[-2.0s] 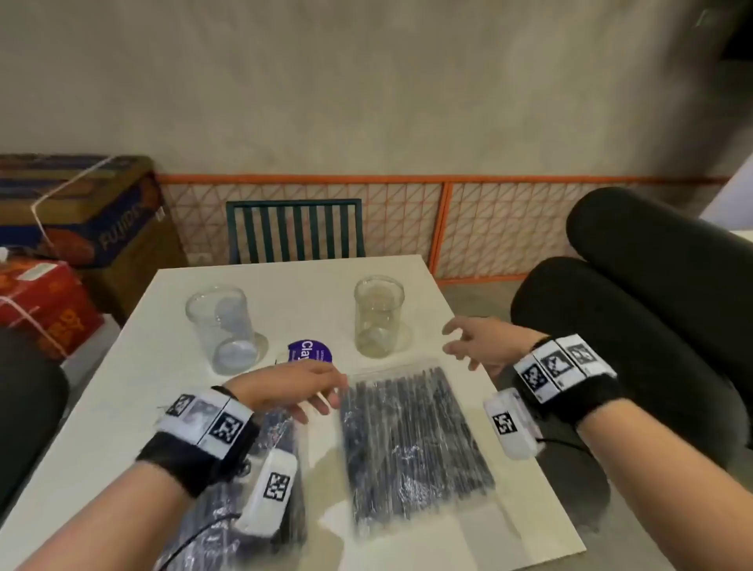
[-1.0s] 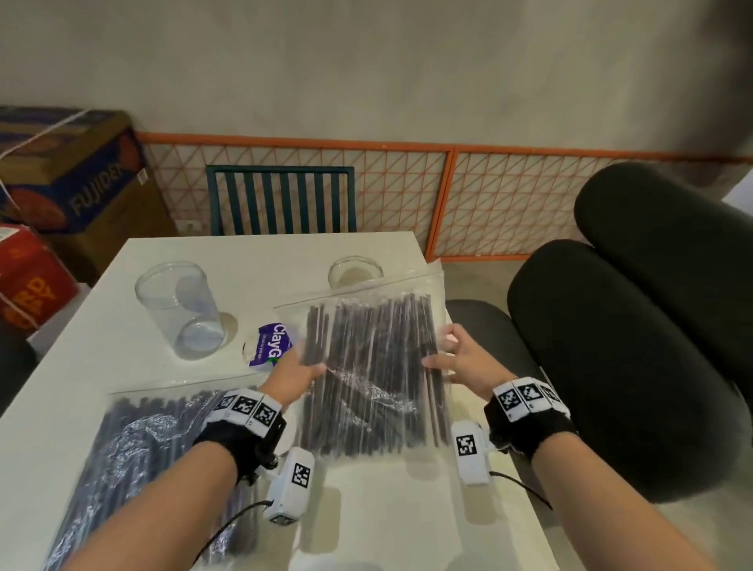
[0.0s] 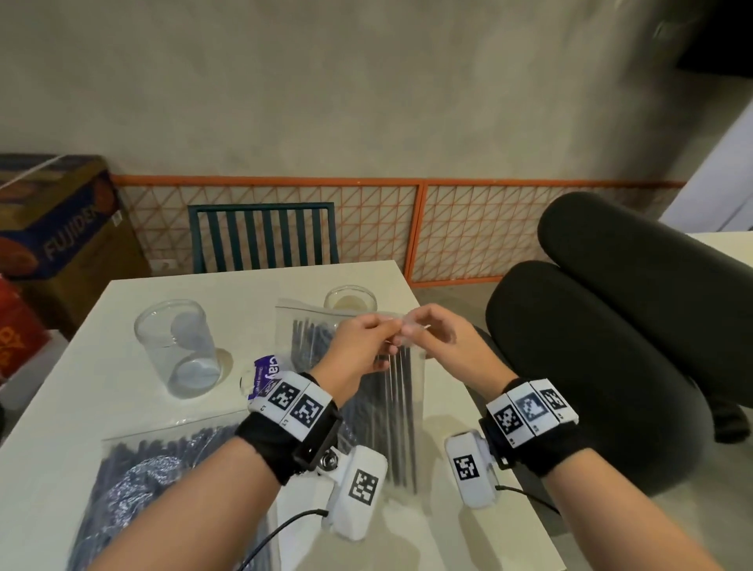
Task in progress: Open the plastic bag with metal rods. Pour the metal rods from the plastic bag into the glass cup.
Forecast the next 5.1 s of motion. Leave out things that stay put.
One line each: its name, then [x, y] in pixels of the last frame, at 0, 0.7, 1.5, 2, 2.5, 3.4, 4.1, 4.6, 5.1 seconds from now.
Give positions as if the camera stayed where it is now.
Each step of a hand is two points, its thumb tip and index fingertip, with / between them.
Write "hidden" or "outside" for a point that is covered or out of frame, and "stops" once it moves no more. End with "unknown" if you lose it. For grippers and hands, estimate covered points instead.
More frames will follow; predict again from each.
clear plastic zip bag: [365, 392] [336, 380] [335, 387] [351, 391] [358, 382] [350, 389] [372, 390] [359, 388] [346, 423]
bunch of dark metal rods: [376, 400] [342, 390] [347, 399] [357, 401] [358, 394] [358, 394] [374, 390] [361, 382] [349, 417]
left hand: [401, 321]/[406, 325] [381, 325]/[396, 347] [373, 330]/[387, 353] [363, 342]/[375, 354] [331, 341]/[338, 356] [340, 347]/[334, 313] [330, 342]/[299, 355] [342, 413]/[355, 391] [334, 383]/[304, 369]
right hand: [402, 327]/[403, 327] [414, 325]/[413, 336] [380, 327]/[376, 328] [381, 318]/[374, 310] [389, 300]/[379, 303] [351, 319]/[350, 323] [435, 347]/[421, 335] [401, 387]/[388, 367] [382, 371]/[365, 366]

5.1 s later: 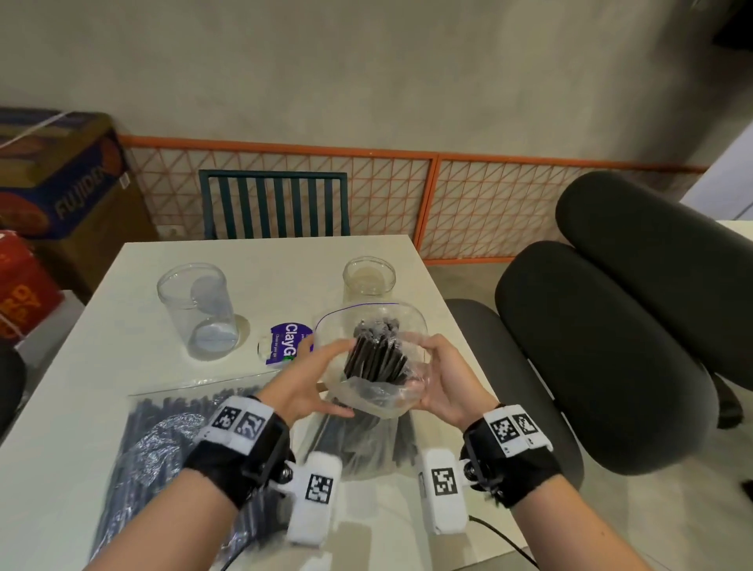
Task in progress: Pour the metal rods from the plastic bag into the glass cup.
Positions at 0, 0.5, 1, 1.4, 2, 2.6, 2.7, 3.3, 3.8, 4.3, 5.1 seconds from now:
clear plastic zip bag: [371, 389] [382, 382] [378, 376] [383, 390] [383, 340] [364, 224] [373, 217] [382, 175] [371, 204] [370, 215] [371, 219]
bunch of dark metal rods: [373, 383] [381, 378] [381, 364] [379, 355] [378, 363] [376, 290] [378, 279] [382, 197] [371, 228] [368, 235] [366, 258]
left hand: [359, 350]/[326, 336] [354, 336]/[363, 362] [330, 373]/[343, 374] [357, 375]/[356, 385] [332, 316]/[374, 350] [371, 247]/[378, 239] [381, 247]/[385, 229] [385, 195]/[376, 174] [373, 221]/[360, 199] [377, 229]/[361, 213] [384, 190]/[370, 166]
right hand: [408, 340]/[389, 336] [414, 326]/[406, 333] [418, 353]/[405, 349] [418, 351]/[403, 361] [399, 329]/[388, 343] [372, 265]/[365, 261] [376, 262]/[364, 258] [380, 207]/[397, 174] [375, 230]/[384, 204] [369, 235]/[380, 213] [385, 238]/[404, 175]

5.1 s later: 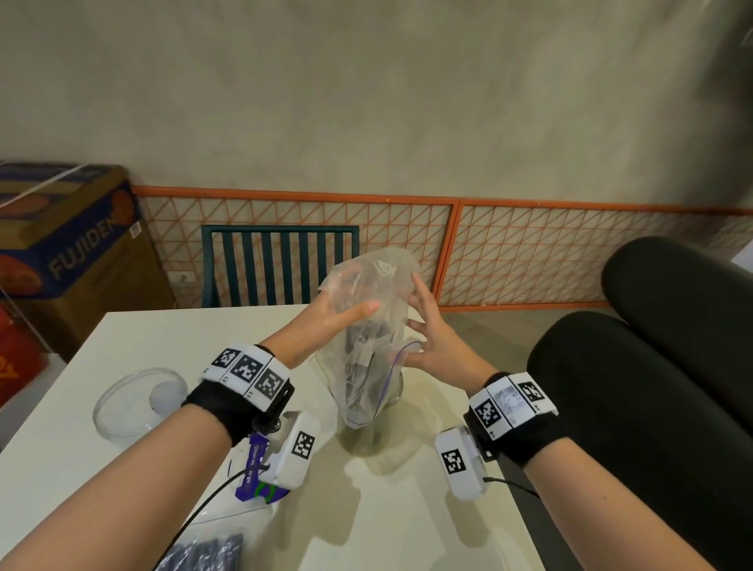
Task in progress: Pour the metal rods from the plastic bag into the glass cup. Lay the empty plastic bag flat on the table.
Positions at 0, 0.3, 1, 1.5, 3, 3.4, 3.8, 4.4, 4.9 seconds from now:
clear plastic zip bag: [368, 330] [367, 315] [372, 299] [371, 287] outside outside outside outside outside
bunch of dark metal rods: [367, 359] [371, 377] stops
left hand: [384, 300]/[368, 259] [357, 261]/[358, 244] [356, 258]/[367, 249] [349, 244]/[360, 227] outside [277, 568]/outside outside/[296, 545] outside/[340, 565] outside
right hand: [387, 353]/[414, 267] [414, 325]/[393, 279] [440, 320]/[402, 296] [448, 315]/[413, 286] [454, 512]/[439, 498] outside outside outside outside/[424, 556]

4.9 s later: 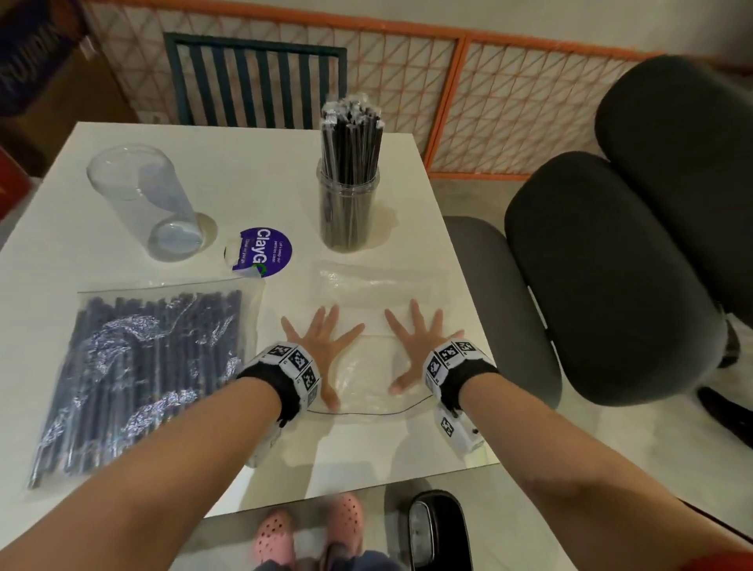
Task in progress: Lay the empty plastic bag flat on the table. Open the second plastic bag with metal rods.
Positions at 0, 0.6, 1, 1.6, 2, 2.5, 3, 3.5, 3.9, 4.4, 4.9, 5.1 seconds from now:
clear plastic zip bag: [374, 341] [254, 401] stops
clear plastic zip bag: [151, 367] [151, 367] [172, 374] [89, 288] outside outside [25, 255] [54, 257] [45, 256] [97, 260] [66, 269] [85, 272]
bunch of dark metal rods: [151, 371] [151, 371] [172, 376] [87, 291] outside outside [27, 261] [55, 260] [47, 264] [98, 267] [67, 275] [85, 275]
left hand: [333, 411]/[360, 324] [351, 355]/[348, 306] [126, 328]/[77, 319] [35, 273]/outside [54, 141]/[95, 192] [115, 181]/[112, 205] [157, 197]/[163, 220] [67, 170]/[84, 185] [103, 177]/[126, 201] [64, 202]/[80, 214] [4, 191]/[16, 212] outside/[3, 243]
right hand: [394, 396]/[387, 313] [365, 361]/[366, 304] [235, 302]/[269, 285] [170, 251]/[177, 240] [146, 241]/[138, 206] [119, 228]/[130, 177] [198, 158]/[199, 174] [131, 170]/[139, 184] [107, 173]/[104, 172] [152, 150]/[148, 162] [78, 162]/[79, 178] [137, 146]/[136, 163]

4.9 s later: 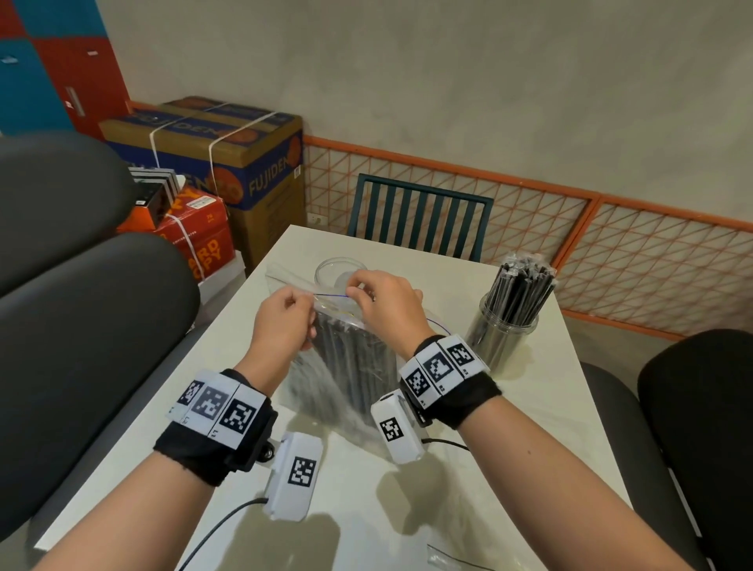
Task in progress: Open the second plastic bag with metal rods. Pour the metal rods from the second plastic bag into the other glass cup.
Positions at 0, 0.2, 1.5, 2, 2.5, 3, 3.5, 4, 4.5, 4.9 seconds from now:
clear plastic zip bag: [344, 363] [349, 366] [339, 376] [337, 378] [344, 386] [345, 398] [338, 393] [346, 383] stops
bunch of dark metal rods: [344, 367] [349, 368] [335, 383] [333, 384] [344, 384] [349, 379] [337, 389] [337, 360] [348, 362] [351, 350]
left hand: [305, 292]/[312, 309] [293, 313]/[297, 328] [275, 336]/[283, 320] [297, 320]/[302, 343] [300, 325]/[307, 341] [309, 356]/[312, 366] [323, 337]/[329, 346] [308, 352]/[315, 371] [309, 349]/[326, 362] [299, 359]/[301, 362]
right hand: [352, 281]/[345, 290] [382, 273]/[375, 283] [395, 317]/[408, 327] [365, 331]/[383, 317] [391, 324]/[404, 326] [366, 367]/[369, 361] [358, 343]/[362, 345] [383, 350]/[373, 347] [389, 357]/[370, 356] [399, 342]/[383, 350]

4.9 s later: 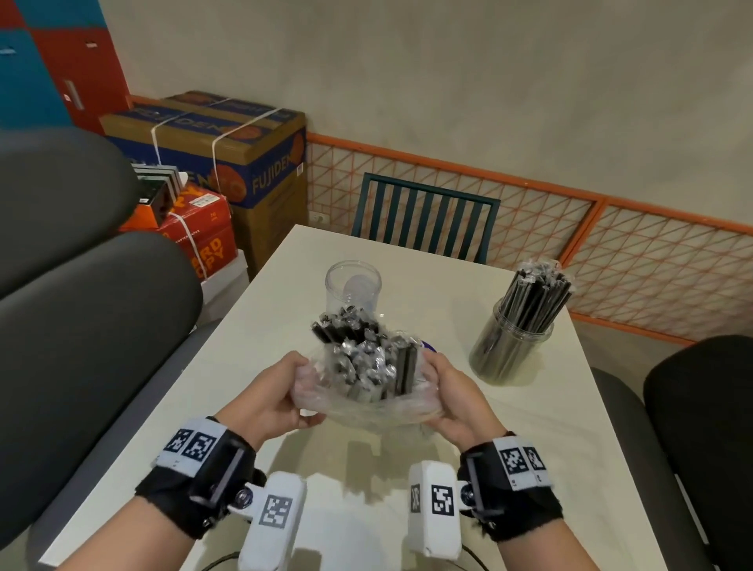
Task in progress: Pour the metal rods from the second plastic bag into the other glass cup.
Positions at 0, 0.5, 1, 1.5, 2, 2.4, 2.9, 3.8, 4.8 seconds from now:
clear plastic zip bag: [367, 394] [378, 244] [338, 203] [342, 183] [350, 150] [346, 187] [339, 195] [356, 211] [347, 194]
bunch of dark metal rods: [367, 359] [354, 293] [354, 270] [352, 232] [355, 171] [353, 208] [347, 217] [354, 227] [345, 287]
left hand: [314, 367]/[317, 371] [354, 299]/[343, 285] [355, 243]/[367, 244] [306, 161]/[356, 203] [352, 184]/[321, 164] [349, 215]/[315, 192] [346, 218]/[333, 202] [356, 239]/[346, 201] [352, 191]/[353, 188]
right hand: [417, 351]/[400, 358] [383, 252]/[380, 258] [362, 216]/[367, 235] [358, 231]/[352, 222] [350, 200]/[380, 152] [351, 230]/[370, 189] [354, 231]/[376, 195] [364, 254]/[385, 214] [354, 219]/[392, 172]

